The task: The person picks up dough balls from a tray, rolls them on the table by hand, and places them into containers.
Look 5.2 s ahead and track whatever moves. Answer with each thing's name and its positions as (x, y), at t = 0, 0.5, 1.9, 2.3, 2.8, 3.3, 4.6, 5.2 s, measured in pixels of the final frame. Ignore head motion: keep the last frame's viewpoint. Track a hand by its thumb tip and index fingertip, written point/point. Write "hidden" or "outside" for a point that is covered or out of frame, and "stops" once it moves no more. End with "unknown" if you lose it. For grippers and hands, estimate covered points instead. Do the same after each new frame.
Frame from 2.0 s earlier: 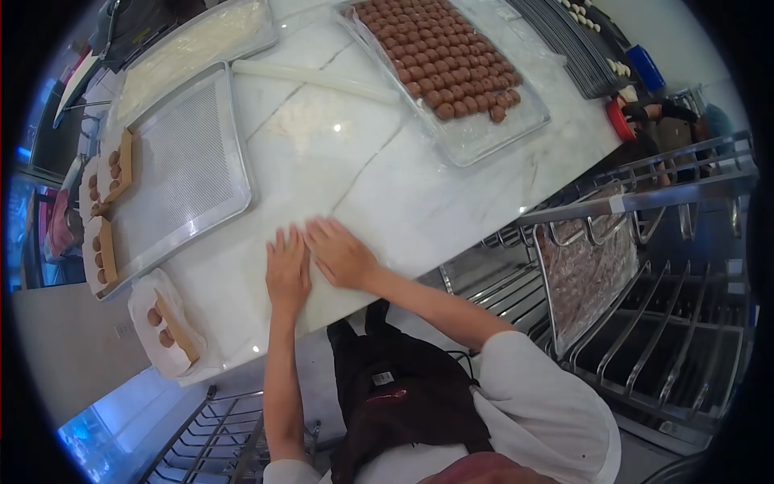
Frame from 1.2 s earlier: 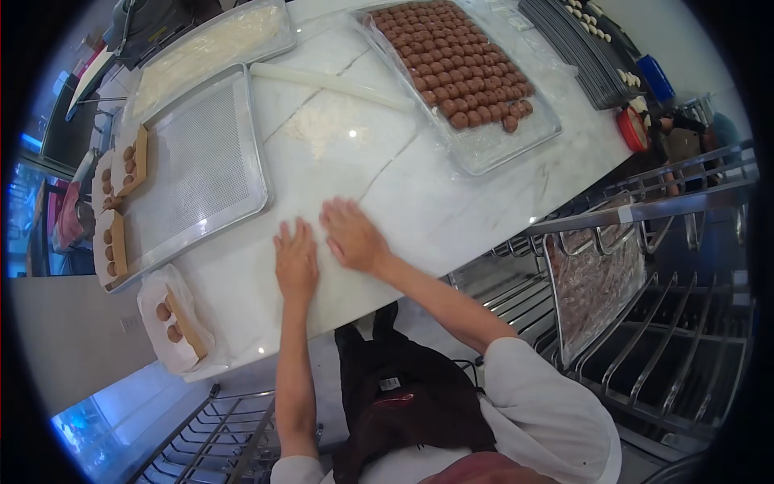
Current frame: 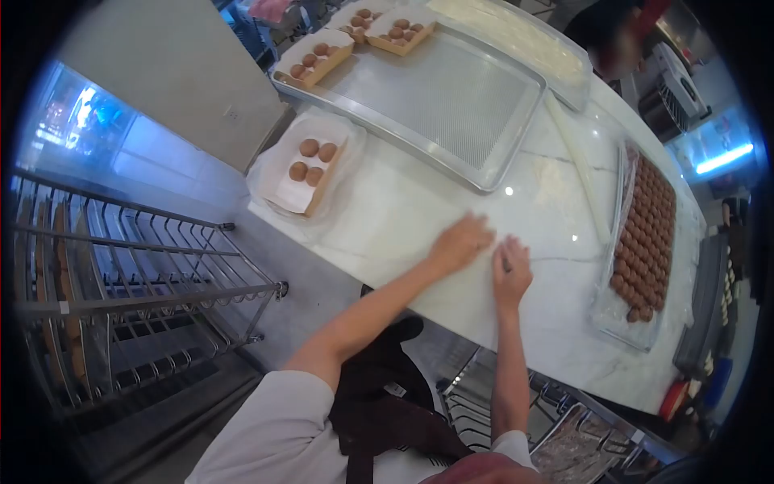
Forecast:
paper container: (307, 169) (307, 169) (307, 169) (307, 169) (307, 169) (304, 168) (312, 175) (375, 94)
brown dough ball: hidden hidden (297, 172) (299, 168) (295, 166) (295, 166) (295, 166) (358, 85)
brown dough ball: (505, 261) (498, 293) (304, 171) (310, 171) (311, 171) (311, 171) (311, 171) (375, 97)
left hand: (480, 249)/(486, 242) (469, 269)/(471, 262) (287, 169)/(288, 163) (290, 167)/(286, 165) (280, 186)/(275, 182) (270, 178)/(268, 168) (300, 124)/(301, 129) (265, 163)/(265, 155)
right hand: (500, 252)/(504, 244) (487, 287)/(492, 282) (306, 178)/(301, 165) (306, 175)/(305, 168) (299, 186)/(300, 181) (323, 133)/(323, 122) (316, 122)/(315, 120) (394, 51)/(404, 50)

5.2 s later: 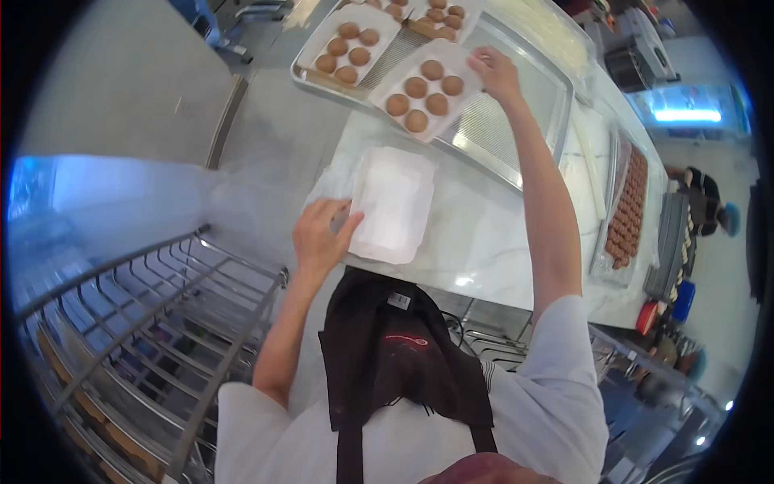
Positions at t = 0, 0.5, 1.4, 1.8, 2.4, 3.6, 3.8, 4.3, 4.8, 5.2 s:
paper container: (426, 94) (415, 71) (410, 65) stops
brown dough ball: (415, 87) (408, 67) hidden hidden hidden hidden hidden hidden hidden hidden
brown dough ball: (437, 104) (431, 78) hidden hidden hidden hidden hidden hidden hidden hidden
brown dough ball: hidden hidden (628, 266) (627, 261) (620, 275) hidden hidden (576, 259) (550, 280) (520, 258)
brown dough ball: hidden hidden (626, 261) (623, 259) (620, 267) (614, 223) (585, 211) (579, 241) (559, 264) (553, 270)
left hand: (352, 214)/(347, 203) (353, 219)/(348, 210) (557, 297)/(554, 296) (565, 294)/(562, 291) unknown
right hand: (469, 59)/(474, 55) (449, 83)/(465, 74) (631, 267)/(631, 265) (632, 256)/(628, 262) (625, 263)/(621, 264) (619, 224)/(621, 220) (582, 215)/(586, 211) (593, 248)/(587, 239) (570, 271)/(569, 260) (563, 274)/(561, 265)

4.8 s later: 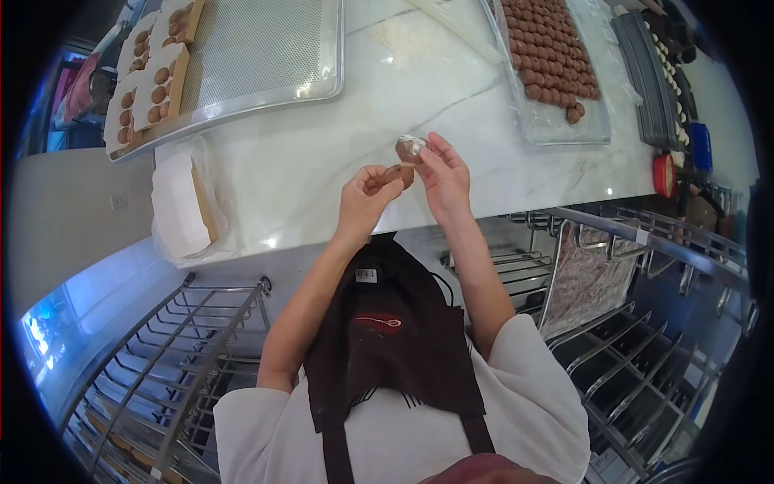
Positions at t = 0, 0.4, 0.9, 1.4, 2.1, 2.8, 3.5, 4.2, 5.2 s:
brown dough ball: (398, 177) (349, 170) (351, 169) (337, 187) hidden hidden hidden hidden hidden
brown dough ball: (411, 149) (450, 158) (444, 171) (462, 184) hidden hidden hidden hidden (421, 185)
left hand: (399, 181)/(391, 173) (354, 177)/(349, 161) (353, 197)/(359, 171) (349, 193)/(337, 171) (377, 162)/(375, 134) (349, 151)/(349, 127) (363, 182)/(364, 166) (370, 150)/(369, 138) (359, 190)/(356, 185)
right hand: (425, 149)/(427, 136) (461, 158)/(455, 147) (450, 195)/(440, 170) (460, 197)/(460, 178) (405, 173)/(409, 140) (423, 148)/(421, 125) (421, 184)/(411, 169) (392, 158)/(386, 151) (420, 188)/(415, 179)

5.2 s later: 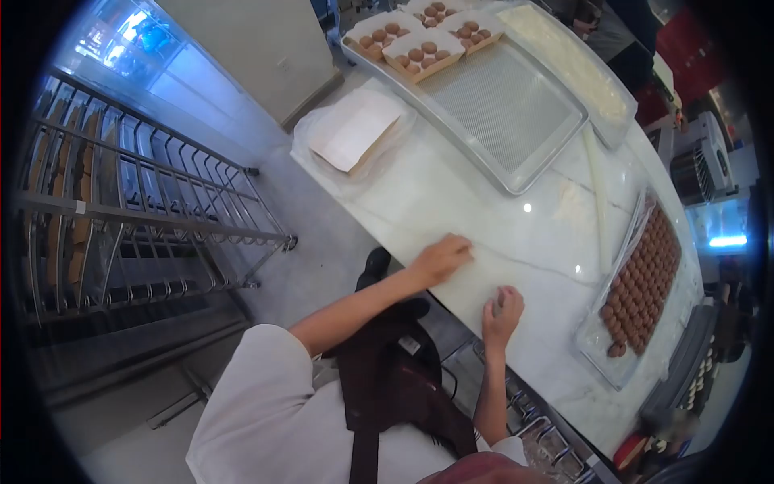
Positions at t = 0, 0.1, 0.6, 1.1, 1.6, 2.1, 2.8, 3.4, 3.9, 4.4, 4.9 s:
brown dough ball: (501, 299) (509, 304) (386, 129) (369, 112) (392, 118) hidden hidden hidden hidden hidden hidden
brown dough ball: (614, 351) (614, 351) (614, 351) (614, 351) (614, 351) (614, 351) (614, 351) (614, 351) (597, 360) (523, 296) (487, 280)
brown dough ball: (622, 350) (622, 350) (622, 350) (622, 350) (622, 350) (622, 350) (622, 348) (622, 347) (609, 357) (535, 306) (517, 305)
left hand: (464, 261)/(467, 256) (447, 248)/(451, 238) (354, 122)/(362, 94) (359, 124)/(367, 97) (368, 138)/(374, 119) (514, 315)/(522, 307) (542, 313)/(550, 305) (530, 316)/(539, 306) (531, 332)/(540, 322) (530, 299)/(525, 287) (497, 287)/(498, 284)
right hand: (495, 301)/(499, 292) (504, 310)/(515, 294) (385, 142)/(401, 122) (370, 128)/(381, 112) (480, 217)/(490, 209) (557, 208)/(584, 204) (639, 337)/(637, 340) (615, 349)/(620, 352) (609, 357)/(615, 354) (532, 310)/(537, 300) (510, 308)/(511, 300)

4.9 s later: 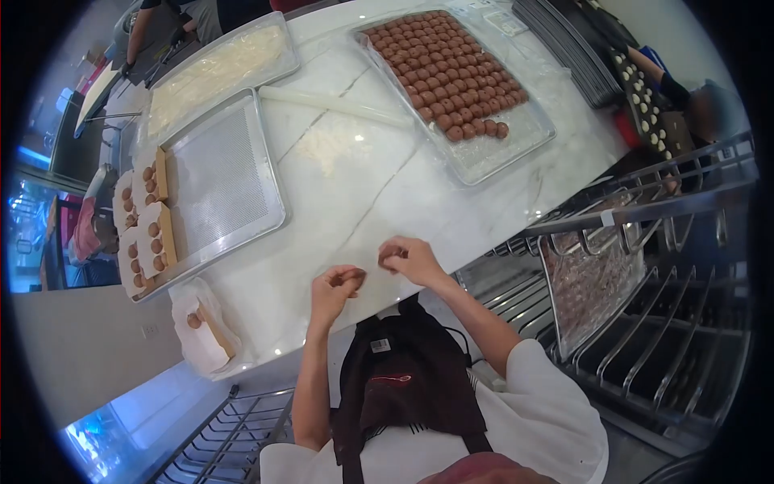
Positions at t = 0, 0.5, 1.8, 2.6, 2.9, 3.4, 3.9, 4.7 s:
brown dough ball: (351, 280) (323, 266) hidden hidden hidden hidden hidden hidden
left hand: (356, 278)/(358, 271) (336, 275)/(338, 252) (331, 262)/(328, 241) (345, 278)/(341, 259) (352, 248)/(348, 229) (349, 249)/(345, 231) (353, 250)/(353, 231) (328, 247)/(325, 230)
right hand: (385, 267)/(379, 261) (387, 260)/(387, 230) (386, 243)/(375, 225) (397, 261)/(387, 242) (373, 236)/(366, 215) (370, 239)/(363, 219) (374, 239)/(368, 221) (395, 218)/(392, 194)

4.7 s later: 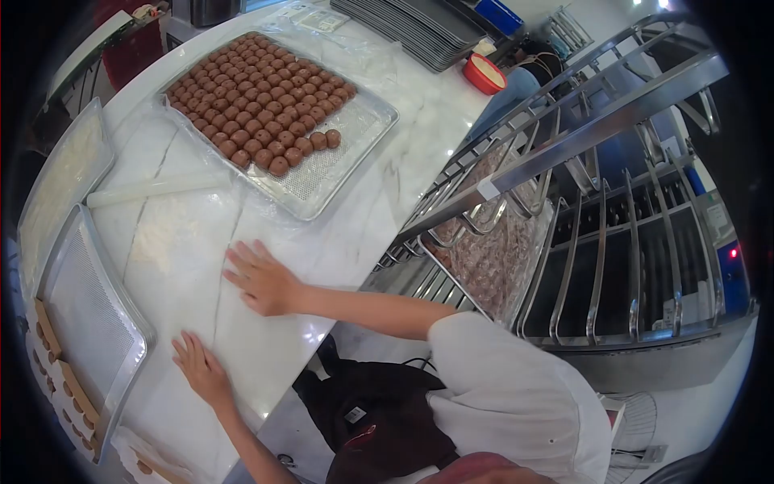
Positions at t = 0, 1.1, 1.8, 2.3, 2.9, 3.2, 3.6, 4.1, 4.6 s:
brown dough ball: hidden hidden (212, 383) (179, 438) outside (157, 482) stops
brown dough ball: hidden hidden (259, 320) (260, 345) outside outside (156, 475) hidden hidden
left hand: (203, 351)/(191, 334) (229, 357)/(223, 346) (225, 397)/(193, 388) (223, 379)/(212, 378) outside (157, 483)/(144, 474) outside/(142, 482) (196, 423)/(179, 414) (239, 373)/(221, 360)
right hand: (245, 295)/(230, 270) (250, 346)/(240, 335) (273, 330)/(257, 287) (262, 351)/(245, 338) outside (156, 478)/(155, 476) (155, 462)/(147, 457) (321, 132)/(315, 124) (321, 152)/(331, 142)

